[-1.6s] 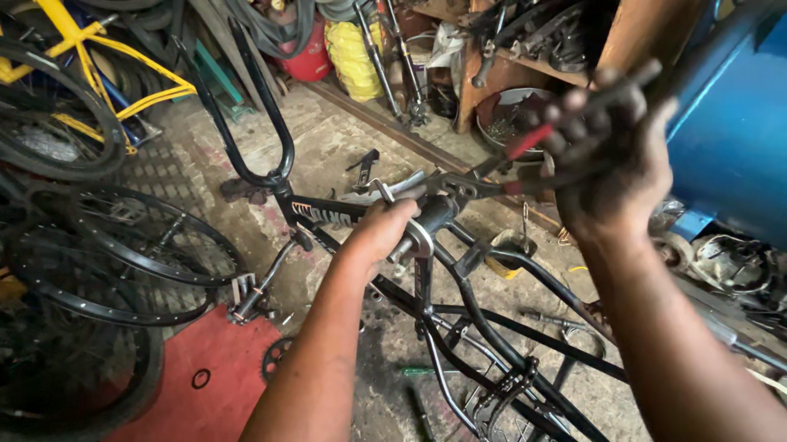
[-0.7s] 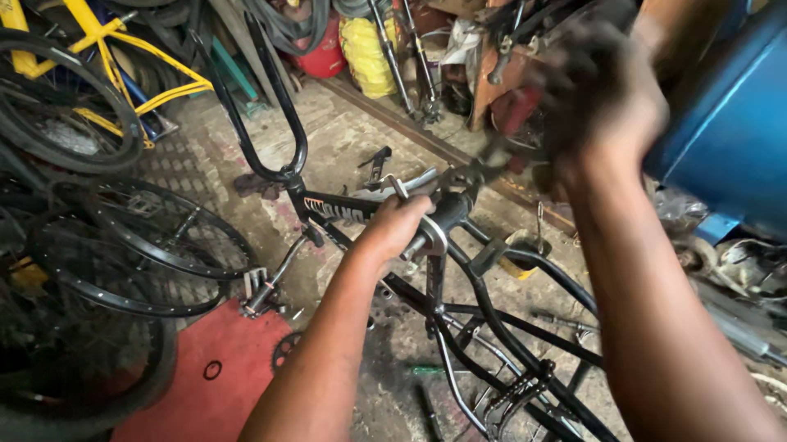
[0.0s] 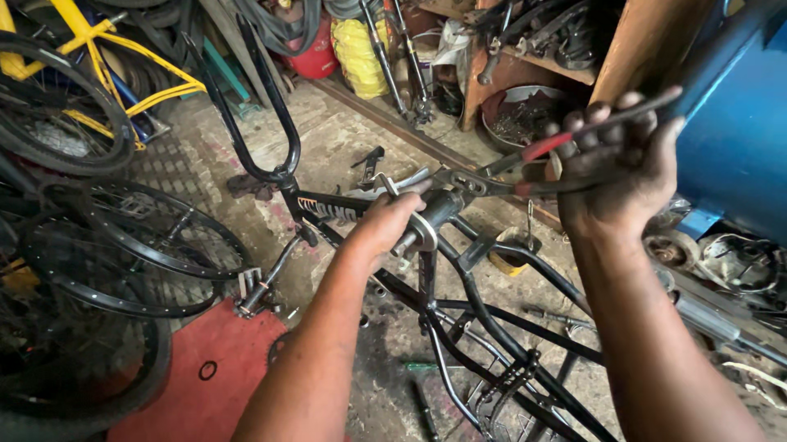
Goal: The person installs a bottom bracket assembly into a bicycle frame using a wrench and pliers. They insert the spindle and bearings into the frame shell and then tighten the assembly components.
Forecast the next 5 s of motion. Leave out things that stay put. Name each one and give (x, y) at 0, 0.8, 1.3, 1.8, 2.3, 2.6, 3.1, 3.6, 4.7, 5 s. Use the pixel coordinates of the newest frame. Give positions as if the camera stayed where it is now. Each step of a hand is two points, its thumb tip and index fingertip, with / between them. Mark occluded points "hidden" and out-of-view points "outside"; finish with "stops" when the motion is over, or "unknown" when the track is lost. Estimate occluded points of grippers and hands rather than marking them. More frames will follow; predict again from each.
red-handled pliers: (535, 168) (489, 130) (522, 157) (445, 114) (513, 153) (512, 149) (477, 120) (418, 116) (524, 155) (453, 112)
left hand: (417, 206)/(430, 192) (419, 206)/(431, 206) (422, 207)/(435, 186) (416, 201)/(428, 194) (421, 205)/(436, 186) (421, 208)/(433, 205) (416, 207)/(427, 215) (421, 205)/(432, 200) (426, 208)/(434, 220) (424, 207)/(433, 212)
right hand: (693, 108)/(625, 94) outside/(529, 31) (691, 73)/(614, 93) outside/(434, 26) (696, 92)/(604, 109) (656, 58)/(577, 89) outside/(494, 3) outside/(383, 28) (672, 64)/(574, 67) (470, 2)/(453, 26)

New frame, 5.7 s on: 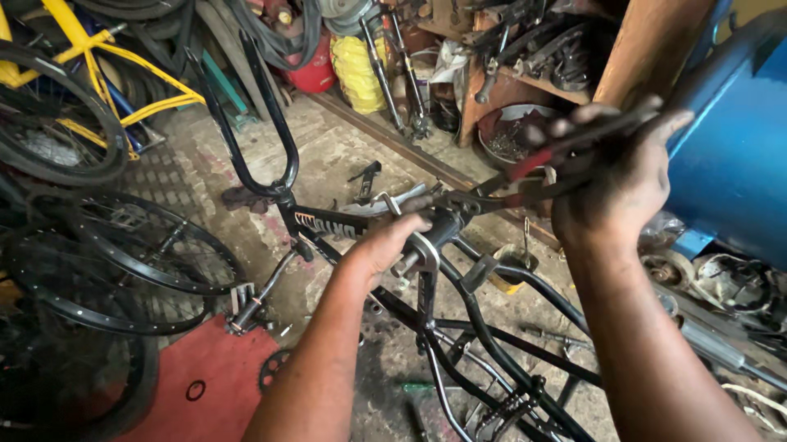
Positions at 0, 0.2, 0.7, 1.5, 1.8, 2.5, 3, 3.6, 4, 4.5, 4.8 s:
red-handled pliers: (525, 180) (521, 166) (478, 136) (451, 128) (475, 130) (450, 126) (518, 170) (522, 173) (435, 125) (516, 162) (448, 127)
left hand: (425, 222)/(437, 220) (425, 222)/(438, 218) (421, 218)/(431, 221) (423, 220)/(434, 210) (423, 220)/(433, 220) (418, 219)/(430, 201) (421, 221)/(435, 202) (421, 218)/(432, 190) (426, 217)/(436, 214) stops
right hand: (693, 122)/(630, 118) (705, 97)/(607, 95) (548, 16)/(521, 21) (478, 11)/(450, 35) (521, 1)/(468, 28) outside/(445, 25) (675, 104)/(589, 104) (689, 123)/(619, 90) (425, 6)/(405, 32) (643, 78)/(585, 81) (480, 2)/(443, 36)

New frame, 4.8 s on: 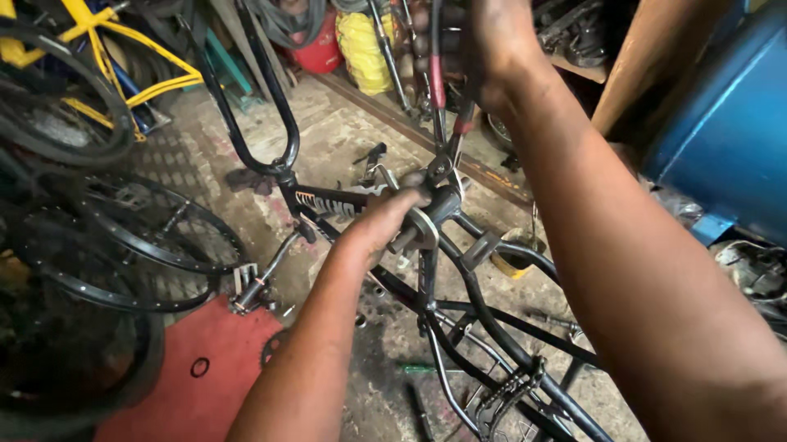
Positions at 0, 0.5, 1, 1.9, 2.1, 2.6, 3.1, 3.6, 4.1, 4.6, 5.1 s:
red-handled pliers: (451, 104) (489, 113) (515, 152) (545, 148) (550, 145) (553, 144) (534, 150) (530, 138) (506, 134) (502, 131) (512, 136)
left hand: (422, 196)/(435, 194) (422, 200)/(435, 198) (407, 198)/(401, 196) (418, 237)/(413, 252) (416, 238)/(401, 232) (401, 222)/(410, 254) (401, 223)/(412, 255) (409, 226)/(403, 243) (408, 225)/(410, 238) stops
right hand: outside/(448, 5) outside/(516, 11) (662, 62)/(593, 64) (727, 87)/(627, 54) (753, 79)/(653, 51) (747, 82)/(659, 46) (711, 85)/(606, 41) (672, 46)/(607, 61) (573, 47)/(551, 53) (592, 31)/(546, 16) (587, 31)/(529, 42)

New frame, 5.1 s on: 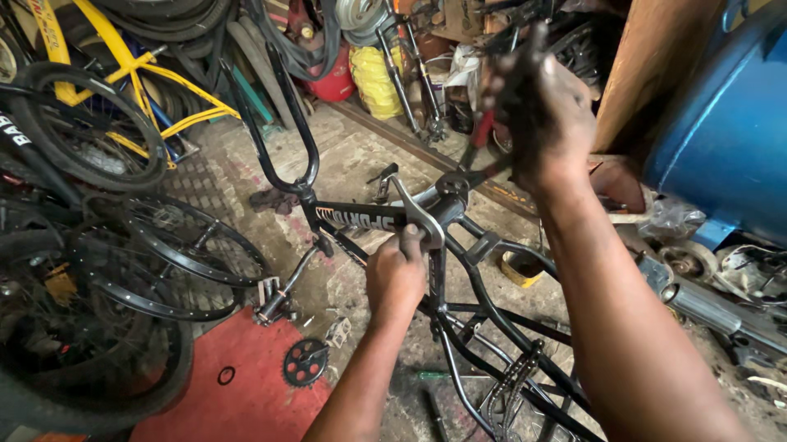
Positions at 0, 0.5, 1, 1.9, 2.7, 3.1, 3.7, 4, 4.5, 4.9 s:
red-handled pliers: (494, 141) (515, 137) (551, 89) (586, 138) (548, 138) (501, 129) (501, 147) (507, 148) (497, 148) (590, 93)
steel bottom bracket spindle: (421, 236) (422, 237) (429, 222) (431, 228) (426, 244) (423, 253) (423, 253) hidden hidden hidden
left hand: (410, 227)/(420, 240) (419, 230)/(413, 241) (423, 215)/(423, 236) (425, 222)/(427, 235) (432, 209)/(425, 198) (435, 185)/(454, 148) (434, 185)/(453, 164) (433, 188)/(453, 166) (444, 193)/(453, 180) (346, 202)/(340, 176)
right hand: (545, 54)/(503, 65) (626, 62)/(597, 22) (744, 26)/(729, 9) (749, 24)/(686, 35) (708, 30)/(630, 34) (635, 44)/(555, 32) (646, 77)/(556, 66) (649, 72)/(583, 49) (576, 50)/(523, 55) (695, 80)/(665, 53)

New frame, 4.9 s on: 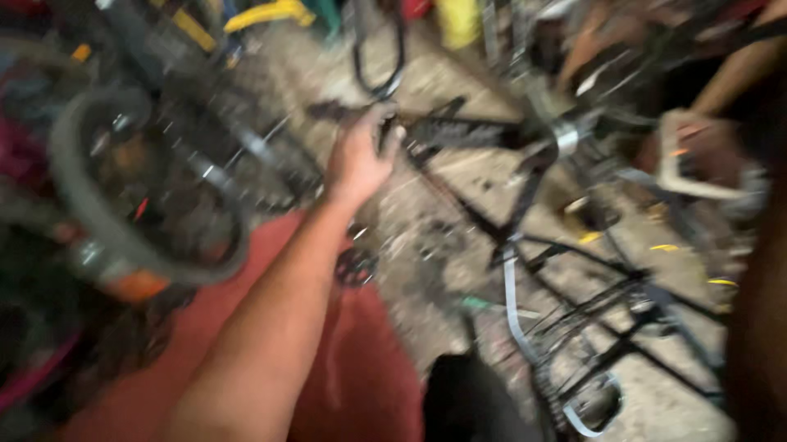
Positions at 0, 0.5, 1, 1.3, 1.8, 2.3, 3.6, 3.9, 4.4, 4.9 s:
red-handled pliers: (652, 49) (418, 260) (430, 346) (401, 327) (418, 342) stops
black lock ring: (255, 302) (255, 302) (198, 296) (197, 296) (183, 196) hidden (577, 112) (571, 116) (565, 121) (557, 127)
left hand: (394, 136)/(392, 108) (295, 282)/(294, 271) (234, 307)/(232, 302) (239, 299)/(233, 305) (307, 179)/(328, 188) (511, 82)/(505, 56) (509, 112)/(496, 136) (511, 109)/(495, 143) stops
right hand: outside (375, 257)/(371, 245) (336, 347)/(341, 329) (310, 336)/(310, 309) (283, 211)/(280, 170) (574, 45)/outside (550, 161)/(526, 133) (546, 146)/(518, 138) (545, 129)/(524, 132) (549, 120)/(522, 128)

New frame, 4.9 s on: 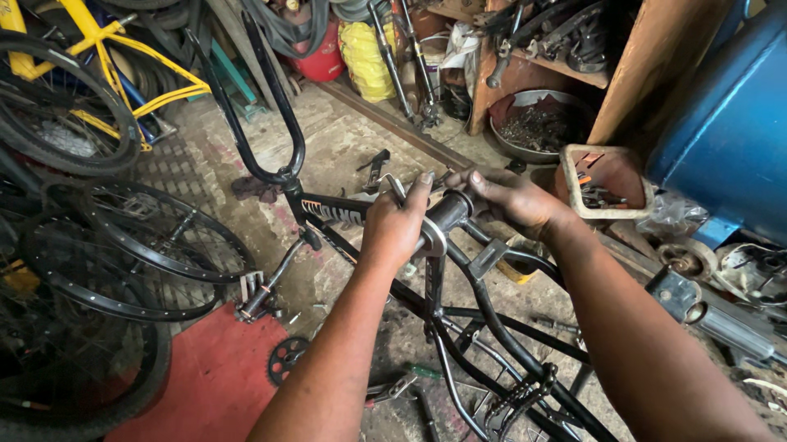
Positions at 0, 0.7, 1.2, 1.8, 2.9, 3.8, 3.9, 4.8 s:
steel bottom bracket spindle: (419, 244) (418, 246) (421, 244) (423, 245) (423, 244) (432, 235) (433, 231) hidden
left hand: (427, 176)/(417, 207) (425, 178)/(415, 210) (429, 179)/(419, 207) (431, 178)/(420, 210) (431, 177)/(420, 209) (437, 170)/(423, 207) (438, 167)/(425, 205) (437, 201)/(431, 172)
right hand: (468, 181)/(449, 184) (467, 180)/(449, 175) (471, 179)/(451, 177) (474, 186)/(451, 183) (466, 206)/(447, 194) (485, 161)/(471, 165) (477, 156)/(473, 161) unknown

